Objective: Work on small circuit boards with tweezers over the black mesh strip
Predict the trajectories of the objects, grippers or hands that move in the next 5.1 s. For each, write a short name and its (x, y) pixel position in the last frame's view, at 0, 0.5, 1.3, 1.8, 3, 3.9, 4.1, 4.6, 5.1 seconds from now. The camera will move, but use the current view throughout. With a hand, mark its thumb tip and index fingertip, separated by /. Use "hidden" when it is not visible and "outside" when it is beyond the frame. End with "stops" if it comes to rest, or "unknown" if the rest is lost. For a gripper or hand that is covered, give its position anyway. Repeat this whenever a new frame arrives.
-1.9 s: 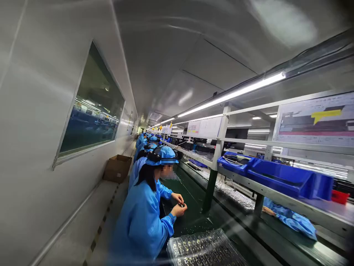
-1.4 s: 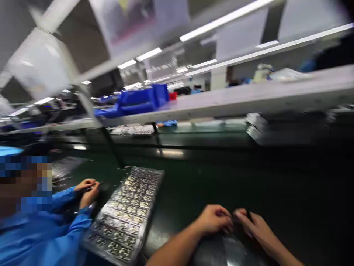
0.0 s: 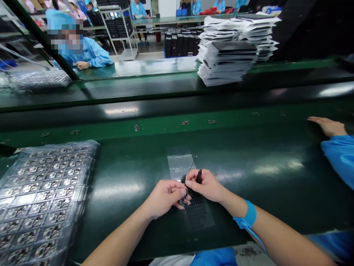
black tweezers: (199, 177) (198, 178) (222, 173) (214, 195) (215, 193) (217, 192) (213, 189) stops
right hand: (184, 183)/(188, 186) (184, 184)/(188, 186) (213, 172)/(205, 180) (202, 197)/(201, 198) (200, 195)/(201, 197) (201, 193)/(203, 198) (199, 192)/(199, 195) (198, 189)/(198, 191) (197, 189)/(197, 190)

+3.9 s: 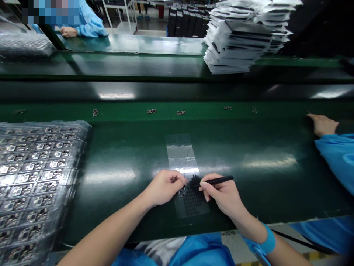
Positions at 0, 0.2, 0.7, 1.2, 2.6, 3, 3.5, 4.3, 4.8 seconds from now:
black tweezers: (216, 181) (212, 178) (210, 177) (210, 177) (211, 180) (213, 183) (201, 181) (206, 184) (211, 189)
small circuit board with wire: (181, 190) (181, 190) (182, 189) (183, 189) (183, 188) (182, 189) (184, 190) (190, 194) (190, 189)
left hand: (186, 180)/(188, 187) (185, 178)/(188, 185) (184, 177)/(188, 184) (185, 177)/(188, 185) (185, 177)/(188, 185) (185, 177)/(188, 185) (188, 179)/(187, 189) (196, 192)/(195, 192) (194, 186)/(196, 181)
right hand: (200, 182)/(200, 186) (197, 180)/(197, 183) (196, 178)/(196, 180) (196, 177)/(195, 178) (196, 180)/(195, 182) (196, 182)/(195, 182) (192, 182)/(194, 191) (194, 186)/(196, 193) (197, 187)/(197, 196)

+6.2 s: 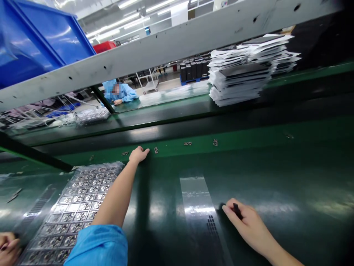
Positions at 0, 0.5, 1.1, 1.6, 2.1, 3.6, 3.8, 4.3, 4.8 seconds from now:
black tweezers: (237, 211) (234, 208) (232, 208) (199, 220) (197, 243) (211, 219) (214, 212) (212, 209) (208, 210)
small circuit board with wire: hidden hidden (138, 166) (175, 206) (173, 201) (176, 206) (181, 209) (182, 211) (182, 212)
left hand: (147, 149)/(143, 150) (144, 151)/(142, 151) (146, 163)/(144, 161) (180, 196)/(182, 195) (179, 199)/(182, 193) (183, 203)/(183, 195) (188, 211)/(186, 206) (190, 212)/(190, 204) (190, 212)/(190, 204)
right hand: (225, 207)/(232, 219) (222, 203)/(234, 215) (220, 203)/(232, 215) (191, 212)/(181, 202) (187, 225)/(176, 221) (197, 212)/(192, 213) (198, 206)/(196, 208) (193, 210)/(192, 204) (193, 207)/(193, 212)

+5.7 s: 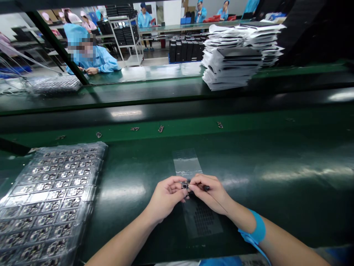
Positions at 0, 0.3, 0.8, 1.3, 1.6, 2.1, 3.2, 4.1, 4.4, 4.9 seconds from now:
black tweezers: (205, 188) (205, 187) (205, 184) (207, 180) (205, 180) (225, 193) (226, 190) (225, 189) (225, 190) (228, 191)
small circuit board with wire: (186, 188) (185, 188) (187, 191) (189, 200) (188, 202) (194, 201) stops
left hand: (191, 191)/(188, 182) (191, 192)/(188, 182) (191, 190)/(188, 185) (194, 197)/(195, 198) (194, 195)/(193, 199) (198, 191)/(198, 198) (199, 193)/(201, 201) (199, 192)/(200, 201) (199, 192)/(200, 200) (197, 188)/(200, 193)
right hand: (191, 185)/(191, 192) (192, 185)/(192, 191) (190, 184)/(190, 190) (190, 182)/(193, 188) (190, 182)/(192, 186) (215, 191)/(210, 199) (212, 191)/(212, 192) (210, 190)/(211, 191) (210, 191)/(210, 191) (212, 192)/(213, 195)

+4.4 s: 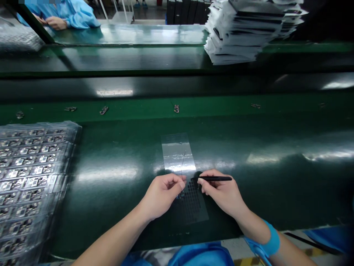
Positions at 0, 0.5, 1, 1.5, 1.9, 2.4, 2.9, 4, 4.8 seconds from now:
black tweezers: (214, 179) (218, 183) (214, 183) (213, 182) (213, 183) (213, 183) (213, 183) (199, 191) (203, 189)
left hand: (186, 183)/(186, 191) (184, 178)/(187, 183) (184, 179)/(188, 184) (185, 180)/(189, 186) (184, 180)/(189, 186) (185, 180)/(189, 186) (184, 180)/(189, 186) (188, 185)/(191, 194) (191, 192)/(194, 188)
right hand: (199, 180)/(198, 180) (200, 184)/(201, 186) (196, 184)/(196, 185) (196, 186)/(196, 187) (196, 185)/(196, 186) (196, 185)/(196, 187) (195, 184)/(195, 187) (186, 189)/(190, 199) (193, 188)/(193, 198)

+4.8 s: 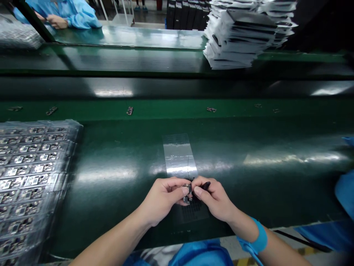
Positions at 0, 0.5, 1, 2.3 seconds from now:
black tweezers: (204, 187) (208, 190) (201, 193) (207, 187)
right hand: (194, 186)/(194, 197) (197, 191)/(199, 201) (193, 194)/(197, 204) (198, 185)/(196, 197)

